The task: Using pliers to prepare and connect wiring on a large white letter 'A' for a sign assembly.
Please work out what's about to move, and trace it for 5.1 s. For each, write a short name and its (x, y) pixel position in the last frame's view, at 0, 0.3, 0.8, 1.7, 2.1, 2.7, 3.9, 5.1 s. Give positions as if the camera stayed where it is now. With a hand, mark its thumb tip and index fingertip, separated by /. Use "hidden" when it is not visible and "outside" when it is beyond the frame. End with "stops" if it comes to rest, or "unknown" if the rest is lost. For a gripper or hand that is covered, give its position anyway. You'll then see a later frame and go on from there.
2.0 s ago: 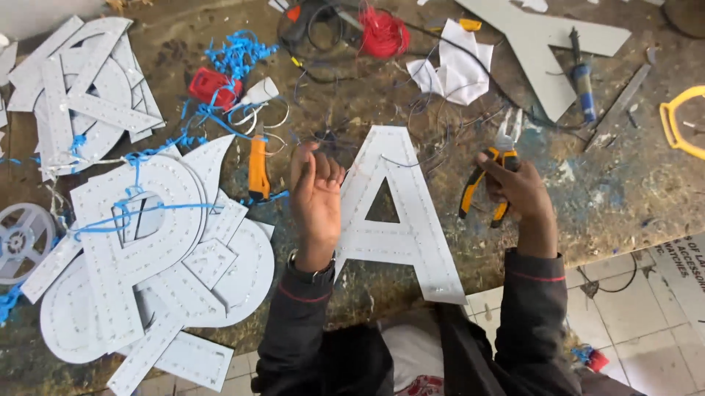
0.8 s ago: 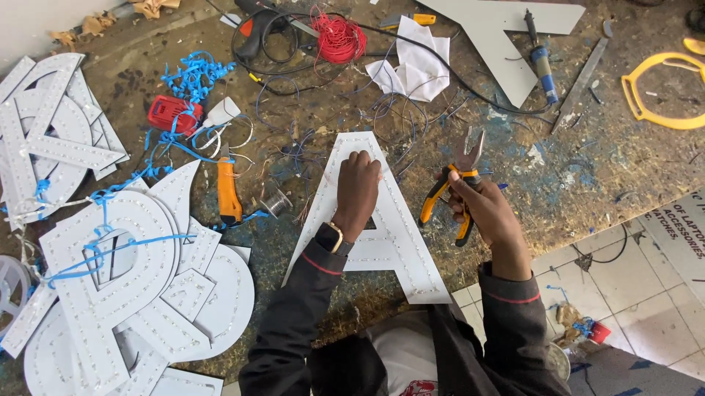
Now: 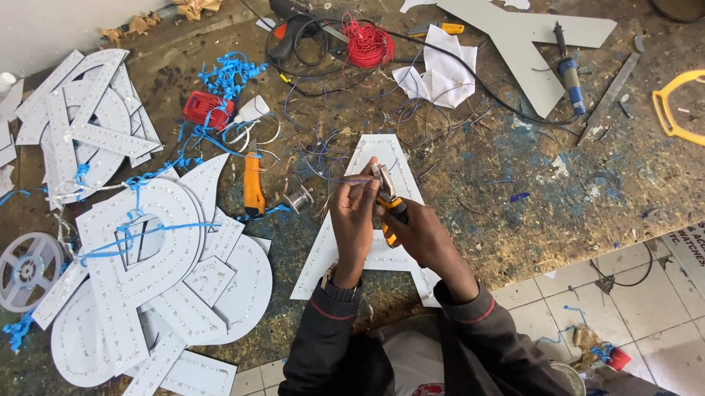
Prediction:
orange and black pliers: (388, 200) (394, 200) (396, 192) (416, 184) (372, 189) (387, 184) (389, 186) (510, 100)
short dark blue wire: (352, 179) (356, 181) (352, 183) (297, 178) (335, 185) (354, 185) (346, 182) hidden
left hand: (377, 180)/(376, 179) (383, 187)/(381, 185) (356, 193)/(376, 194) (290, 198)/(307, 188) (317, 205)/(332, 194) (333, 206)/(349, 196) (342, 192)/(347, 188) (401, 133)/(386, 139)
right hand: (382, 215)/(385, 222) (384, 214)/(389, 216) (386, 213)/(396, 201) (406, 196)/(406, 205) (368, 205)/(373, 210) (381, 198)/(386, 200) (386, 193)/(393, 184) (517, 92)/(508, 118)

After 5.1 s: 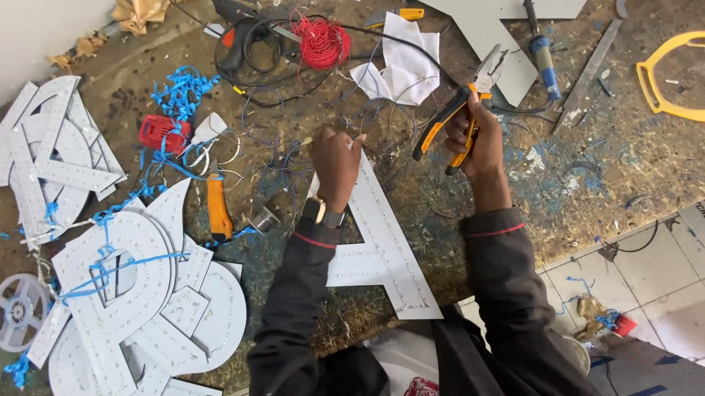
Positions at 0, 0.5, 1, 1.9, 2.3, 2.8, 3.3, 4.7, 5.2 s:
orange and black pliers: (467, 101) (450, 106) (421, 124) (339, 201) (348, 208) (372, 134) (365, 201) (347, 215) (343, 189)
thin brown wire: hidden (343, 122) (324, 156) (284, 208) (289, 192) (293, 227) (252, 226) (308, 208) (299, 197)
left hand: (364, 139)/(349, 146) (341, 124)/(341, 137) (310, 137)/(311, 123) (275, 197)/(282, 188) (277, 211)/(293, 211) (302, 259)/(308, 247) (234, 238)/(240, 230) (305, 238)/(315, 225) (280, 212)/(293, 191)
right hand: (473, 92)/(468, 120) (448, 102)/(441, 124) (418, 115)/(406, 129) (329, 223)/(341, 204) (338, 225)/(347, 213) (352, 136)/(369, 136) (354, 217)/(368, 227) (335, 234)/(357, 232) (338, 198)/(351, 189)

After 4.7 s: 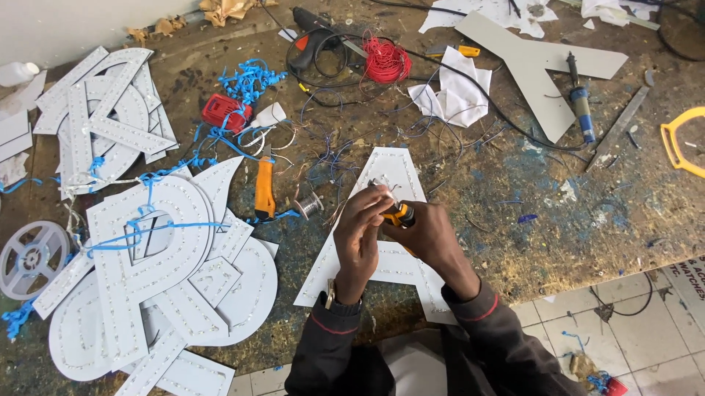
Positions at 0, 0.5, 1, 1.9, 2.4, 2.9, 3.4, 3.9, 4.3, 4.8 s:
orange and black pliers: (397, 209) (395, 186) (424, 202) (378, 211) (407, 197) (505, 144) (514, 148) (497, 144) (412, 180) (403, 188)
thin brown wire: (371, 191) (359, 183) (341, 196) (348, 206) (358, 197) (326, 140) hidden hidden hidden hidden
curved blue wire: hidden hidden hidden hidden hidden hidden (415, 128) (387, 119) (361, 164) (371, 177)
left hand: (377, 212)/(391, 199) (348, 189)/(363, 173) (281, 209)/(293, 201) (321, 205)/(339, 191) (363, 200)/(380, 179) (323, 147)/(325, 148) (414, 138)/(405, 136) (392, 117)/(391, 120) (384, 163)/(383, 159) (395, 175)/(390, 170)
right hand: (382, 226)/(403, 227) (388, 194)/(401, 188) (421, 217)/(422, 216) (377, 231)/(384, 217) (400, 210)/(412, 202) (493, 137)/(491, 150) (524, 134)/(497, 134) (497, 134)/(470, 132) (393, 186)/(392, 193) (390, 192)/(390, 198)

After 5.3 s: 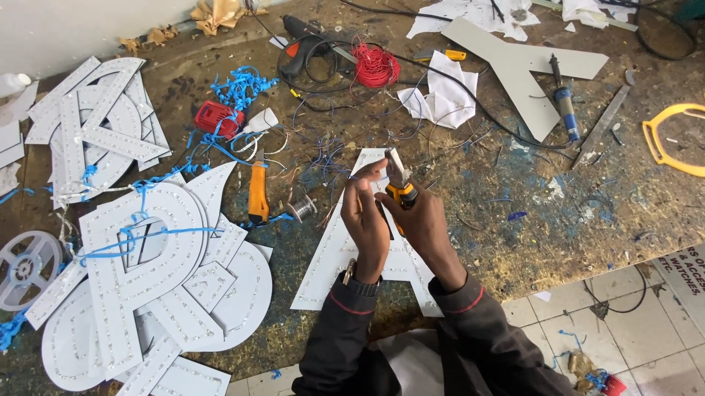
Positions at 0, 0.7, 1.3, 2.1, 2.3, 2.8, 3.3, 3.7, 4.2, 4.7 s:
orange and black pliers: (401, 187) (471, 104) (363, 220) (391, 207) (386, 200) (423, 195) (380, 201) (388, 195) (410, 204) (417, 182)
curved blue wire: (369, 167) (356, 207) (304, 203) (344, 194) (340, 192) (304, 206) (362, 199) (371, 193) (408, 228) (363, 180)
left hand: (363, 181)/(383, 178) (358, 249)/(360, 255) (294, 222)/(298, 221) (349, 220)/(358, 221) (347, 212)/(354, 218) (302, 218)/(306, 221) (354, 218)/(359, 228) (357, 212)/(371, 219) (407, 219)/(425, 216) (375, 184)/(376, 184)
right hand: (379, 193)/(397, 202) (454, 100)/(469, 104) (357, 236)/(358, 231) (386, 211)/(390, 201) (380, 211)/(388, 202) (410, 207)/(418, 220) (376, 216)/(381, 215) (384, 214)/(392, 212) (400, 222)/(413, 225) (418, 198)/(417, 191)

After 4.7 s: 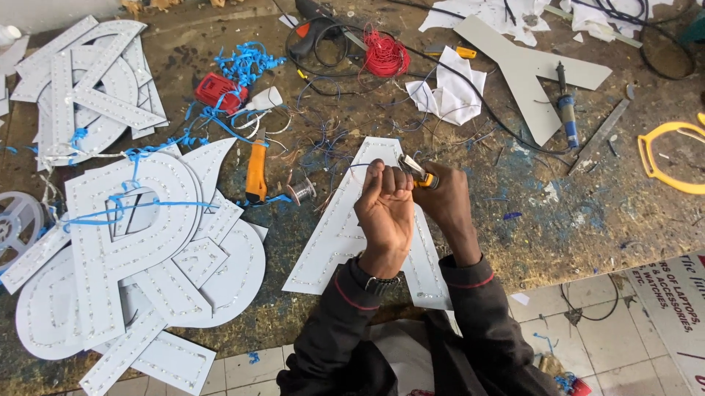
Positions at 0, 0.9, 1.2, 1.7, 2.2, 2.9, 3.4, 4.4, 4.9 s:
orange and black pliers: (419, 174) (374, 215) (369, 201) (388, 196) (500, 129) (504, 142) (462, 154) (397, 177) (412, 183)
curved blue wire: (366, 166) (339, 174) (311, 189) (350, 194) (334, 148) hidden hidden hidden hidden
thin dark wire: hidden hidden hidden hidden hidden (426, 107) (383, 139) (368, 162) (360, 174)
left hand: (380, 170)/(381, 170) (281, 187)/(285, 185) (315, 193)/(320, 195) (360, 195)/(370, 196) (315, 152)/(324, 146) (425, 135)/(423, 131) (381, 134)/(387, 130) (377, 161)/(374, 158) (366, 182)/(386, 188)
right hand: (418, 189)/(417, 183) (368, 230)/(377, 239) (364, 212)/(370, 207) (386, 205)/(390, 197) (489, 119)/(481, 134) (510, 133)/(483, 141) (450, 150)/(444, 155) (380, 181)/(391, 188) (395, 187)/(406, 188)

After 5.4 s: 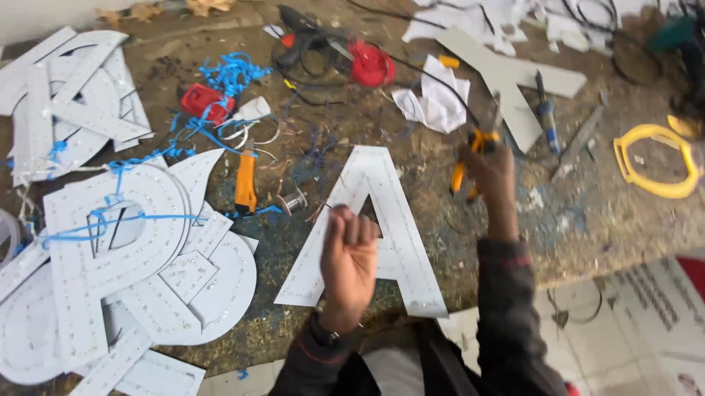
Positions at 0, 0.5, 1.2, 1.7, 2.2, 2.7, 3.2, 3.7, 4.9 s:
orange and black pliers: (480, 143) (373, 206) (388, 203) (402, 203) (387, 194) (512, 115) (493, 183) (485, 195) (398, 189)
thin dark wire: (328, 207) (341, 209) (373, 203) (378, 209) (348, 192) (340, 222) hidden hidden hidden
thin dark wire: hidden hidden hidden hidden hidden hidden hidden (406, 125) (358, 178)
left hand: (331, 216)/(347, 217) (305, 195)/(317, 189) (370, 213)/(374, 225) (378, 210)/(374, 184) (347, 198)/(367, 206) (360, 236)/(367, 242) (336, 133)/(325, 129) (419, 144)/(411, 146) (379, 179)/(377, 177)
right hand: (462, 148)/(468, 162) (361, 218)/(369, 218) (383, 219)/(384, 214) (380, 217)/(401, 219) (387, 207)/(390, 202) (480, 119)/(501, 121) (475, 184)/(474, 194) (470, 194)/(466, 205) (388, 199)/(396, 204)

